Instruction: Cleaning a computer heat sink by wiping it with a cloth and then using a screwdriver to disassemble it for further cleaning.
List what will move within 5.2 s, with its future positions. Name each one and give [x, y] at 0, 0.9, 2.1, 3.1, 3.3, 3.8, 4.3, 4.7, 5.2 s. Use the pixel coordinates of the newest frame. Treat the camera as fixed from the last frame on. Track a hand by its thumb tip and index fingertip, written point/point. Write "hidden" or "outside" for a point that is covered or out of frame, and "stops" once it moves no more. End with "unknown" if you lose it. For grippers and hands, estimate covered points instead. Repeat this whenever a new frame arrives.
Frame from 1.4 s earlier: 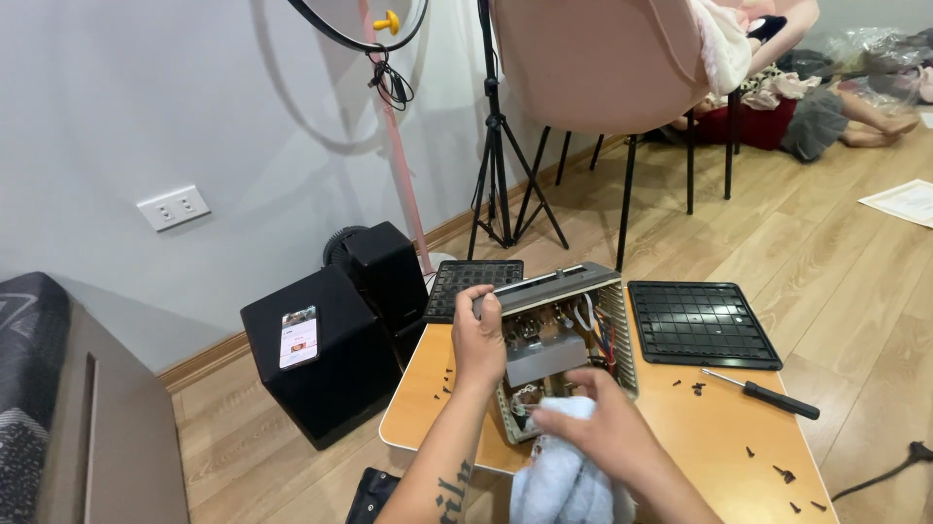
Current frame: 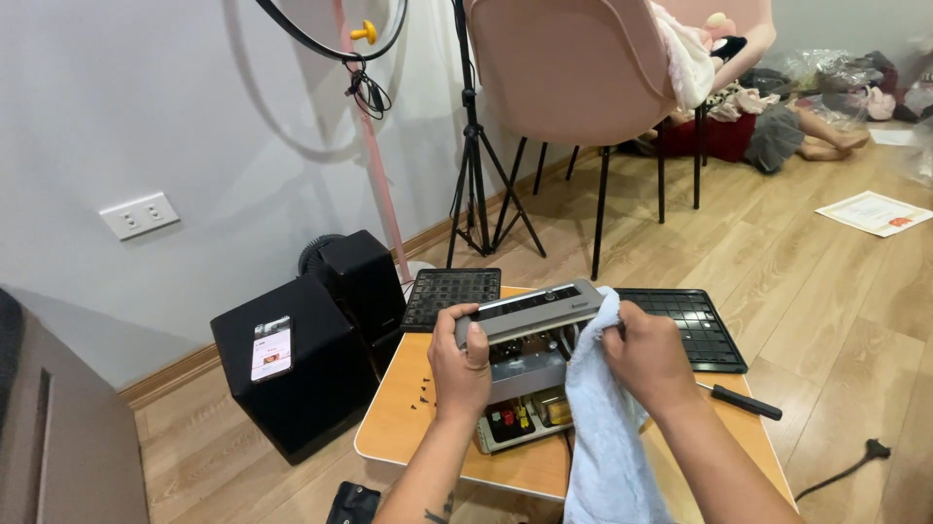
open gray metal electronics chassis: [528, 361] [532, 359] [537, 357] [546, 358] [542, 360] [542, 360] [551, 358] [545, 353] [543, 352]
light blue cloth: [606, 422] [605, 426] [597, 447] [599, 459] [593, 465] [590, 459] [593, 464] [594, 456] [591, 441]
left hand: [477, 324]/[477, 308] [473, 331]/[477, 312] [474, 336]/[480, 313] [494, 320]/[495, 306] stops
right hand: [611, 326]/[616, 335] [616, 352]/[615, 338] [608, 375]/[613, 352] [597, 399]/[609, 367] [599, 383]/[607, 356] [602, 377]/[603, 364] [607, 390]/[612, 371] [613, 387]/[608, 353] [616, 376]/[608, 358]

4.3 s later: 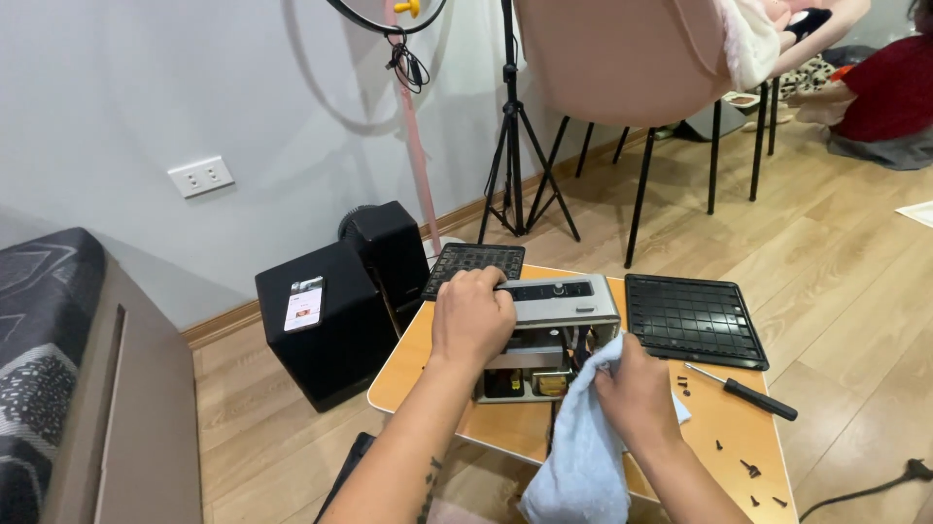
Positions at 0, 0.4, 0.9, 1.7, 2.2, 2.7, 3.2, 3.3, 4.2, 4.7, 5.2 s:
light blue cloth: [582, 444] [585, 437] [581, 421] [582, 428] [582, 431] [588, 422] [579, 431] [580, 430] [585, 418] [581, 413] [577, 410]
right hand: [604, 375]/[612, 357] [611, 373]/[612, 339] [613, 361]/[609, 344] [599, 370]/[600, 343] [601, 362]/[604, 350] [602, 375]/[606, 357] [597, 368]/[601, 349] [596, 364]/[600, 344] [614, 373]/[605, 351] [608, 345]/[612, 326] [604, 326]/[609, 314]

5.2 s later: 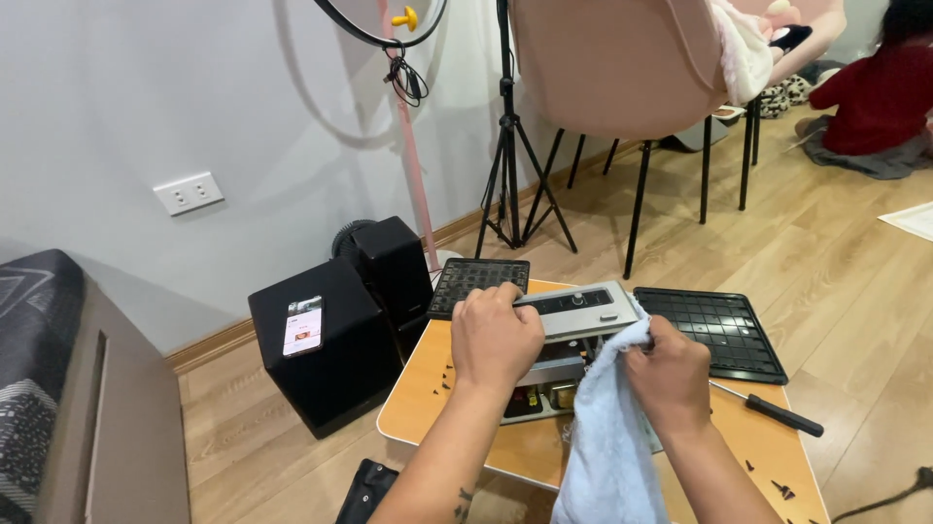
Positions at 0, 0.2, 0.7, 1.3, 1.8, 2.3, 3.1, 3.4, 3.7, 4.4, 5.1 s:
light blue cloth: [609, 434] [611, 426] [616, 464] [614, 459] [617, 458] [622, 469] [621, 468] [616, 462] [619, 454] [619, 459] [619, 430]
right hand: [634, 344]/[638, 331] [637, 344]/[648, 315] [626, 400]/[626, 367] [619, 368]/[627, 355] [629, 385]/[632, 364] [635, 411]/[632, 376] [638, 407]/[637, 377] [621, 378]/[629, 360] [622, 377]/[635, 349] [630, 402]/[633, 381] [645, 357]/[646, 344]

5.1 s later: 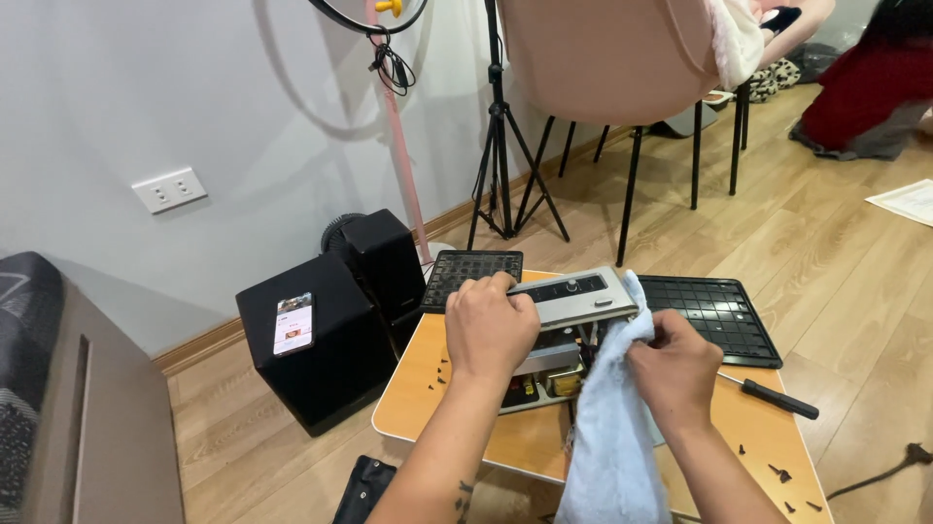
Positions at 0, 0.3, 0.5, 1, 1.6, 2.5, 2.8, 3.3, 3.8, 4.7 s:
open gray metal electronics chassis: [560, 336] [562, 335] [562, 335] [559, 338] [559, 335] [561, 352] [540, 355] [525, 367] [510, 369] [514, 359]
light blue cloth: [612, 416] [613, 447] [614, 414] [626, 401] [616, 434] [619, 457] [628, 441] [614, 437] [561, 393] [591, 366]
left hand: [512, 299]/[507, 286] [514, 298]/[509, 285] [513, 297]/[509, 286] [507, 300]/[514, 287] [508, 296]/[514, 284] [544, 379]/[498, 323] [502, 388]/[464, 351] [506, 398]/[476, 370] [462, 336]/[472, 317] [473, 345]/[479, 325]
right hand: [637, 343]/[637, 329] [631, 383]/[633, 367] [639, 339]/[641, 319] [657, 311]/[638, 308] [658, 333]/[640, 327] [648, 319]/[628, 323] [579, 294]/[585, 293] [512, 364]/[543, 277] [524, 364]/[532, 324] [539, 352]/[565, 312]

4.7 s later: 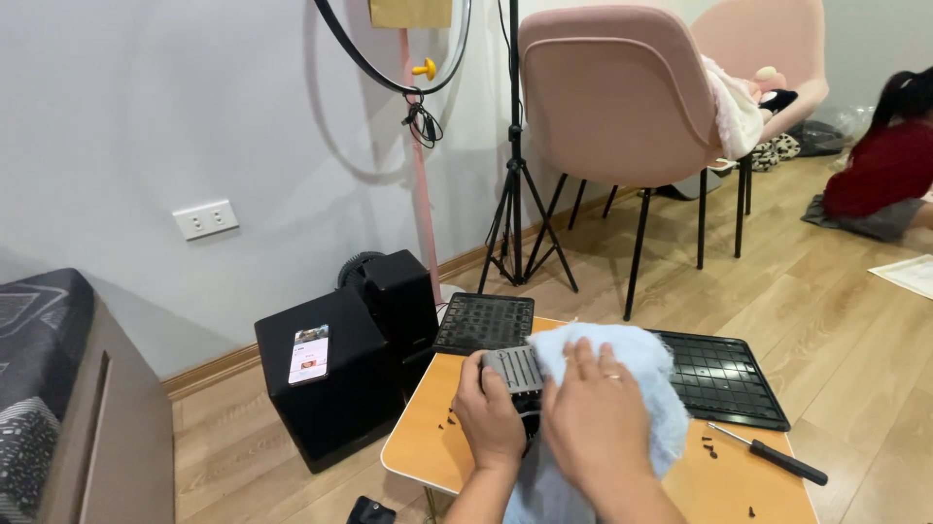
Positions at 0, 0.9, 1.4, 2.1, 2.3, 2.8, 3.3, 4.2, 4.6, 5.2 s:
open gray metal electronics chassis: [528, 390] [548, 383] [524, 384] [534, 381] [598, 338] [518, 375] [521, 376] [602, 346] [597, 353] [588, 363]
light blue cloth: [601, 400] [578, 436] [596, 408] [575, 431] [569, 401] [569, 418] [580, 417] [560, 392] [552, 393] [522, 401]
right hand: [553, 384]/[577, 348] [595, 380]/[616, 347] [542, 383]/[564, 350] [574, 344]/[584, 333] [507, 386]/[503, 346] [548, 360]/[555, 336] [546, 350]/[562, 328] [499, 390]/[497, 353] [492, 401]/[498, 360] [479, 378]/[488, 344]

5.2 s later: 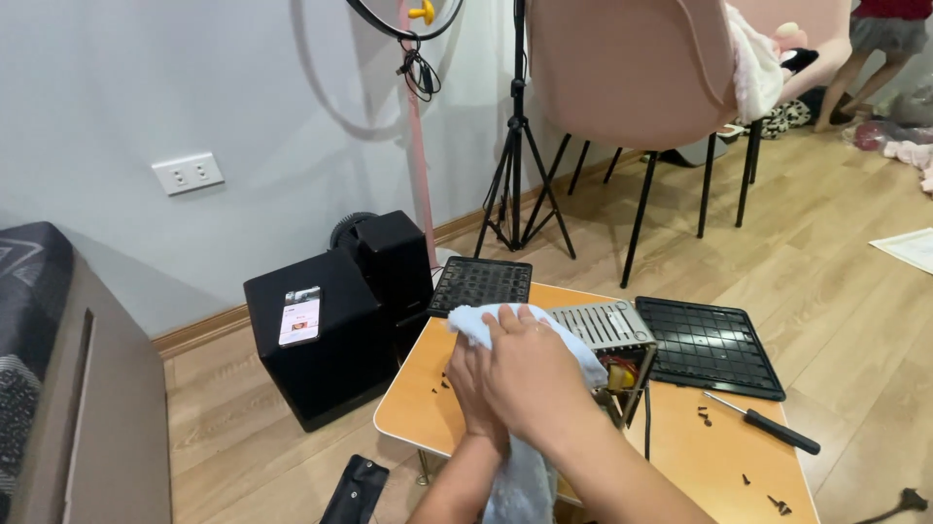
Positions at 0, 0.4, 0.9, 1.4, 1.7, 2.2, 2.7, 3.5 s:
open gray metal electronics chassis: [595, 344] [601, 347] [538, 360] [537, 360] [547, 361] [547, 362] [590, 351] [592, 355]
light blue cloth: [525, 381] [529, 404] [554, 414] [561, 436] [580, 429] [590, 432] [533, 388] [519, 418]
left hand: [485, 340]/[493, 333] [496, 342]/[491, 324] [481, 346]/[493, 321] [482, 349]/[494, 321] [483, 348]/[496, 321] [482, 348]/[497, 320] [511, 344]/[500, 341] [493, 359]/[478, 342]
right hand: [481, 356]/[491, 321] [512, 350]/[525, 331] [559, 366]/[573, 342] [560, 329]/[571, 318] [603, 370]/[616, 340] [600, 322]/[609, 305] [505, 396]/[509, 345] [489, 358]/[488, 329]

